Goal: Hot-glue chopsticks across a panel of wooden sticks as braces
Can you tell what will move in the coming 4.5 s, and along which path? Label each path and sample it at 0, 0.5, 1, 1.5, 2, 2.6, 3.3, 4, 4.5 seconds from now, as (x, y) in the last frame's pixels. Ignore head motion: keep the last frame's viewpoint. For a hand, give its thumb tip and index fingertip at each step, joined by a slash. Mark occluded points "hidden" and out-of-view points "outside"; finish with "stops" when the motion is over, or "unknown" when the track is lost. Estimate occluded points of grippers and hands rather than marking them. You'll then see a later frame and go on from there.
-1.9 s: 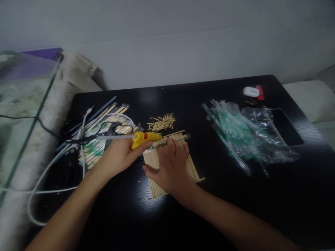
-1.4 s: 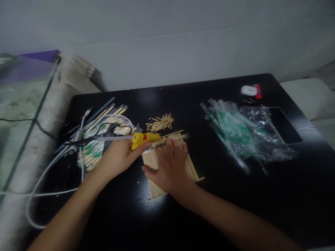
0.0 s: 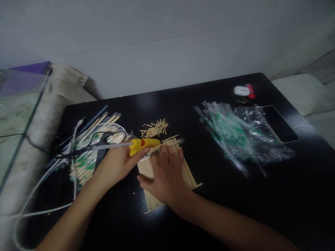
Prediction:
yellow hot glue gun: (140, 145) (144, 143) (147, 141) (151, 139) (156, 137) (152, 137) (152, 139) (145, 141) hidden
left hand: (149, 149)/(134, 162) (152, 147)/(141, 157) (155, 145)/(134, 158) (159, 143)/(143, 155) (164, 141)/(148, 153) (160, 142)/(144, 154) (161, 143)/(146, 153) (152, 147)/(135, 159) unknown

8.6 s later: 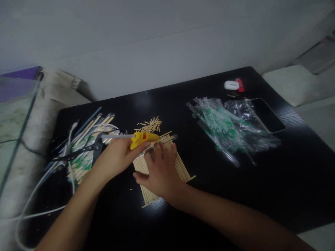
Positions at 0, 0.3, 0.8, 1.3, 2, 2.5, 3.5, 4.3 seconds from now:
yellow hot glue gun: (141, 139) (141, 139) (144, 138) (141, 139) (137, 140) (136, 141) (125, 141) (123, 141)
left hand: (149, 143)/(132, 155) (149, 143)/(132, 155) (151, 143)/(140, 153) (149, 142)/(135, 154) (145, 144)/(126, 157) (145, 145)/(127, 158) (133, 147)/(118, 156) (131, 148)/(117, 157)

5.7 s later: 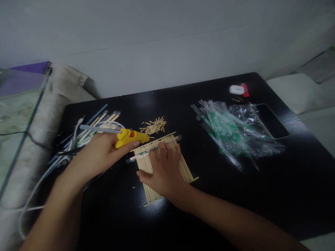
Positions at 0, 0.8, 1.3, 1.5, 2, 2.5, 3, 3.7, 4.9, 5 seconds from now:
yellow hot glue gun: (129, 137) (132, 139) (132, 139) (132, 139) (131, 139) (130, 139) (127, 139) (125, 141) (120, 141) (120, 142)
left hand: (138, 143)/(120, 153) (141, 144)/(119, 156) (140, 145)/(121, 155) (140, 145)/(119, 156) (140, 144)/(116, 157) (137, 145)/(117, 156) (135, 146)/(114, 157) (132, 146)/(109, 159) (128, 148)/(104, 161) (128, 148)/(104, 161)

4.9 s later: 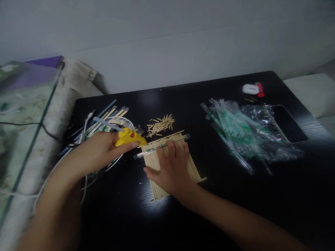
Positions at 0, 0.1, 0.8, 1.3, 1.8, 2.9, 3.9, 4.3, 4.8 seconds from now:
yellow hot glue gun: (129, 137) (129, 137) (126, 137) (127, 137) (127, 137) (123, 138) (143, 137) stops
left hand: (137, 143)/(113, 155) (137, 143)/(113, 155) (135, 145)/(108, 157) (135, 145)/(111, 156) (136, 144)/(111, 157) (130, 145)/(103, 156) (151, 141)/(132, 152) (149, 143)/(136, 151) (148, 142)/(130, 152)

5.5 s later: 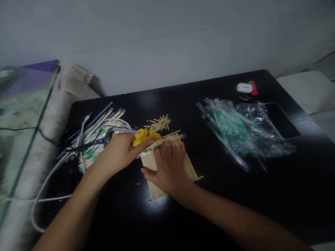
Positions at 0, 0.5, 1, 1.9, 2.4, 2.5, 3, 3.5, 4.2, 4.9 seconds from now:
yellow hot glue gun: (144, 137) (146, 136) (149, 136) (153, 134) (153, 134) (153, 134) (132, 128) (96, 126) (112, 143) (114, 147)
left hand: (153, 140)/(134, 153) (154, 140)/(136, 152) (156, 140)/(142, 151) (160, 138)/(145, 149) (160, 138)/(147, 148) (161, 138)/(148, 148) (141, 134)/(125, 145) (102, 132)/(98, 123) (100, 147)/(106, 134) (139, 162)/(143, 158)

